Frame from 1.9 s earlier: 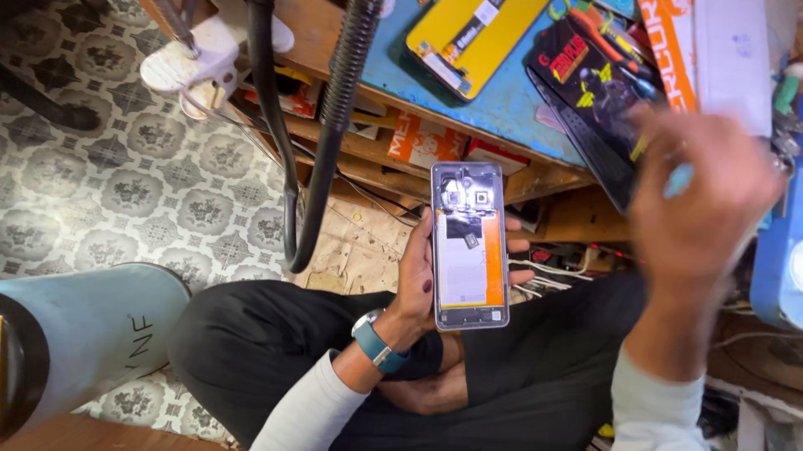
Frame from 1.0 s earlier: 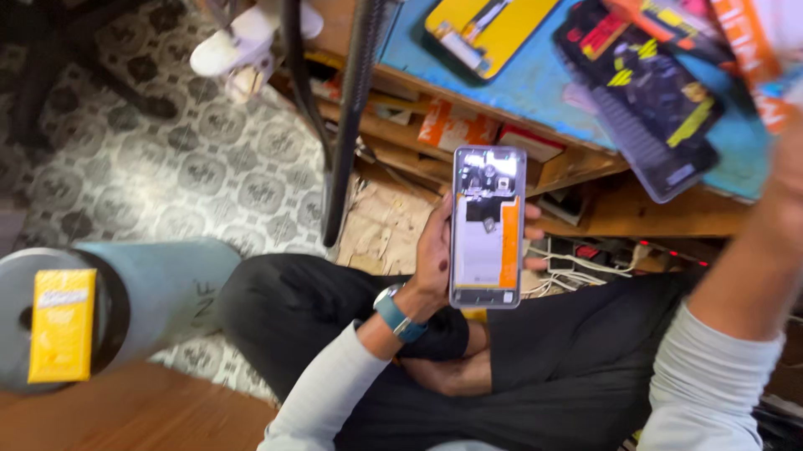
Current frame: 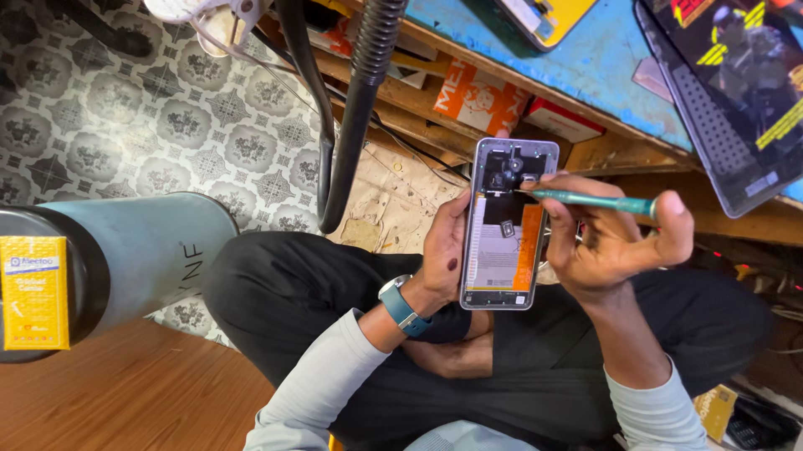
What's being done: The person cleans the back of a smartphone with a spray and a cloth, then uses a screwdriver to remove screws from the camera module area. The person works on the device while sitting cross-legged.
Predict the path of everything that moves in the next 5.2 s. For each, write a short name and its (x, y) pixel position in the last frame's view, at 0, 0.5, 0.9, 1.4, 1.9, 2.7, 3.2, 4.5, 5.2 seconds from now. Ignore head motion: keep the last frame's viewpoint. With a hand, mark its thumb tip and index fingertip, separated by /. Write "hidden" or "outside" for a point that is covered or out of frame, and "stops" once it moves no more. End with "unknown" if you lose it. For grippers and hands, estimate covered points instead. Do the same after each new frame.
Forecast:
smartphone with open back: (508, 224) (511, 218) (507, 219) (516, 237) (509, 247) (494, 232) (495, 231) (494, 223) (502, 232)
teal precision screwdriver: (587, 199) (563, 201) (538, 166) (565, 209) (570, 213) (526, 200) (520, 197) (559, 173) (530, 199)
left hand: (464, 195)/(507, 187) (470, 184)/(516, 185) (473, 180)/(514, 179) (475, 193)/(528, 185) (466, 208)/(513, 194) (453, 201)/(501, 190) (451, 197)/(502, 194) (448, 198)/(490, 185) (461, 201)/(503, 199)
right hand: (552, 196)/(644, 201) (540, 198)/(572, 195) (529, 184)/(552, 141) (586, 209)/(631, 196) (563, 218)/(629, 191) (534, 198)/(581, 180) (537, 197)/(571, 178) (536, 179)/(626, 152) (518, 205)/(555, 189)

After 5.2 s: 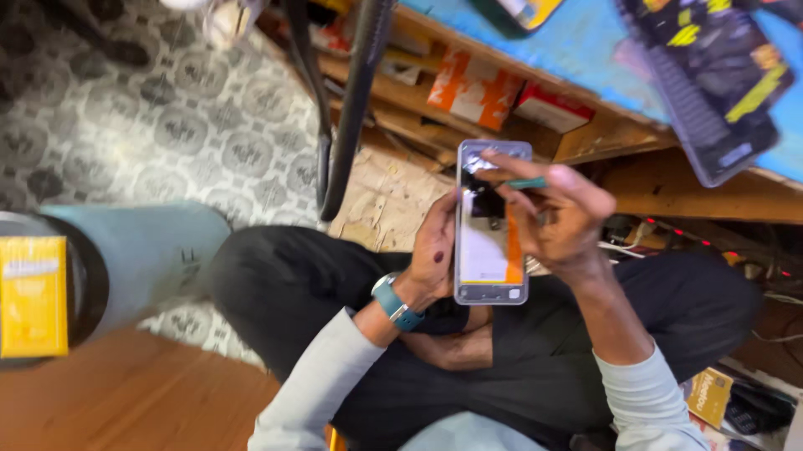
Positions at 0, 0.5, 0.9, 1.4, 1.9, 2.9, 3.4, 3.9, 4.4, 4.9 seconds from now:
smartphone with open back: (493, 223) (493, 229) (494, 220) (494, 216) (493, 218) (490, 218) (488, 218) (483, 210) (481, 208) (486, 216)
teal precision screwdriver: (521, 184) (524, 181) (530, 185) (535, 179) (509, 180) (538, 172) (528, 169) (567, 147) (563, 152) (541, 176)
left hand: (453, 194)/(493, 191) (455, 196)/(497, 195) (454, 189)/(500, 188) (454, 185)/(494, 183) (452, 187)/(497, 184) (450, 187)/(490, 185) (447, 186)/(486, 180) (440, 180)/(492, 168) (437, 185)/(476, 171) (442, 179)/(497, 175)
right hand: (509, 192)/(545, 171) (520, 194)/(559, 164) (531, 177)/(568, 158) (522, 171)/(548, 152) (520, 177)/(539, 157) (524, 172)/(568, 142) (510, 172)/(570, 132) (543, 163)/(645, 120) (537, 158)/(619, 135) (523, 174)/(580, 159)

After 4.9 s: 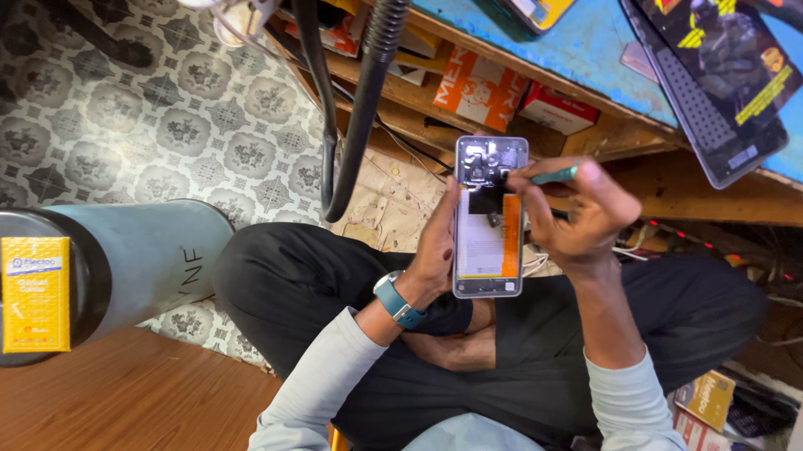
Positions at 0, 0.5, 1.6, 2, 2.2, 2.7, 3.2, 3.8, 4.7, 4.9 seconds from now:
smartphone with open back: (491, 217) (488, 217) (488, 218) (493, 218) (490, 218) (474, 207) (481, 209) (492, 221) (500, 226) (500, 227)
teal precision screwdriver: (547, 178) (557, 168) (549, 175) (552, 175) (556, 177) (537, 161) (551, 172) (447, 237) (457, 239) (460, 231)
left hand: (447, 179)/(502, 175) (447, 179)/(505, 177) (448, 178)/(508, 171) (406, 173)/(506, 154) (397, 175)/(499, 149) (381, 175)/(477, 143) (384, 180)/(483, 143) (396, 205)/(493, 165) (400, 201)/(502, 189) (400, 203)/(500, 195)
right hand: (529, 175)/(588, 161) (544, 177)/(595, 152) (564, 173)/(598, 156) (568, 172)/(601, 158) (546, 174)/(603, 157) (533, 171)/(587, 142) (526, 196)/(574, 149) (438, 235)/(444, 220) stops

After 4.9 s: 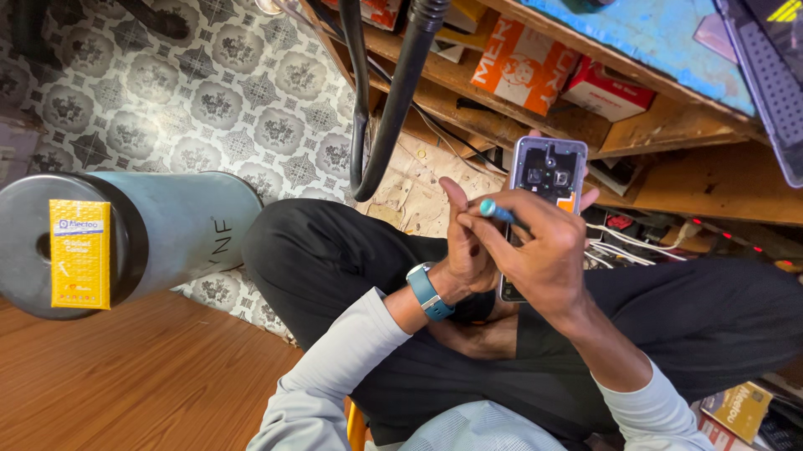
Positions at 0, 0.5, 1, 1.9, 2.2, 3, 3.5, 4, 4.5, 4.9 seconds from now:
smartphone with open back: (543, 213) (542, 211) (542, 209) (524, 197) (516, 186) (519, 191) (510, 186) (507, 185) (533, 200) (538, 208)
teal precision screwdriver: (501, 214) (502, 211) (481, 214) (586, 187) (541, 193) (527, 207) (584, 221) (576, 216) (587, 182) (593, 155)
small square metal bracket: (531, 198) (531, 198) (531, 198) (531, 198) (525, 187) (511, 158) (566, 150) (560, 147) (523, 197) (523, 197)
left hand: (438, 181)/(546, 179) (436, 178)/(546, 155) (447, 184)/(537, 186) (422, 159)/(531, 122) (414, 153)/(512, 106) (418, 157)/(511, 106) (410, 154)/(499, 97) (407, 155)/(497, 97) (482, 159)/(544, 149) (499, 168)/(548, 164)
right hand: (472, 220)/(483, 204) (478, 211)/(487, 200) (469, 215)/(491, 199) (548, 196)/(553, 171) (526, 201)/(534, 179) (535, 170)/(536, 159) (570, 156)/(577, 149) (560, 159)/(564, 150) (590, 175)/(594, 150) (579, 164)/(652, 143)

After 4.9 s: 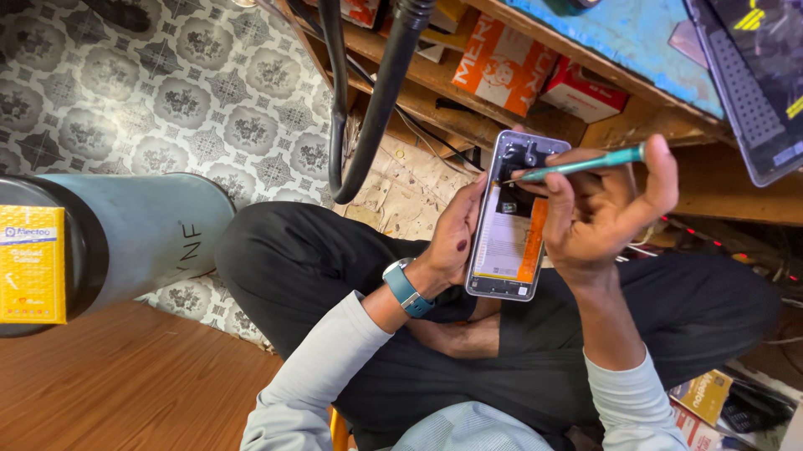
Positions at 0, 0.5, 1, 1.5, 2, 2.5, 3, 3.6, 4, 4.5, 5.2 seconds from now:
smartphone with open back: (517, 215) (517, 214) (516, 214) (514, 226) (518, 237) (492, 236) (482, 218) stops
teal precision screwdriver: (573, 167) (563, 162) (538, 186) (527, 183) (528, 202) (481, 195) (457, 180) (454, 186) (460, 187) (458, 180) (465, 183)
left hand: (480, 176)/(527, 173) (480, 175)/(526, 177) (481, 178)/(524, 184) (485, 184)/(533, 189) (489, 199)/(527, 188) (452, 202)/(494, 184) (441, 184)/(482, 174) (437, 185)/(472, 158) (439, 187)/(471, 154) (443, 183)/(481, 167) (443, 186)/(475, 159)
right hand: (560, 175)/(630, 157) (544, 168)/(623, 147) (522, 189)/(590, 183) (515, 186)/(581, 174) (530, 195)/(570, 179) (491, 192)/(516, 167) (466, 175)/(489, 148) (455, 184)/(469, 163) (473, 183)/(493, 157) (465, 175)/(484, 150) (472, 171)/(489, 144)

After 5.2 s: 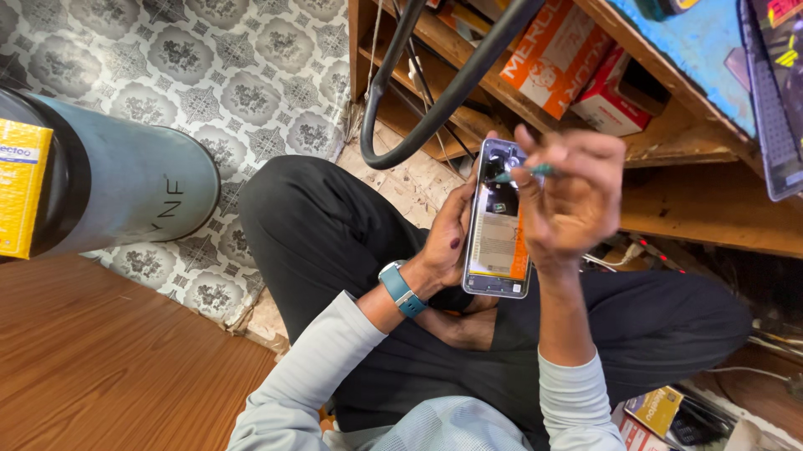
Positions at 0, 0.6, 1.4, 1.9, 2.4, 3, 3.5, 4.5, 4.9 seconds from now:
smartphone with open back: (502, 219) (503, 221) (502, 220) (501, 220) (503, 220) (504, 216) (503, 222) (503, 232) (502, 237)
teal precision screwdriver: (518, 174) (516, 168) (518, 163) (565, 155) (498, 197) (523, 211) (629, 165) (556, 183) (548, 188)
left hand: (471, 182)/(505, 163) (472, 185)/(506, 164) (472, 183)/(510, 178) (470, 181)/(492, 143) (470, 185)/(505, 168) (471, 178)/(500, 151) (471, 179)/(515, 156) (473, 189)/(514, 181) (477, 192)/(504, 164)
right hand: (526, 164)/(554, 139) (529, 161)/(549, 138) (513, 166)/(561, 129) (538, 164)/(640, 126) (495, 196)/(495, 178) (516, 210)/(517, 195) (600, 164)/(724, 149) (533, 186)/(593, 169) (532, 192)/(583, 173)

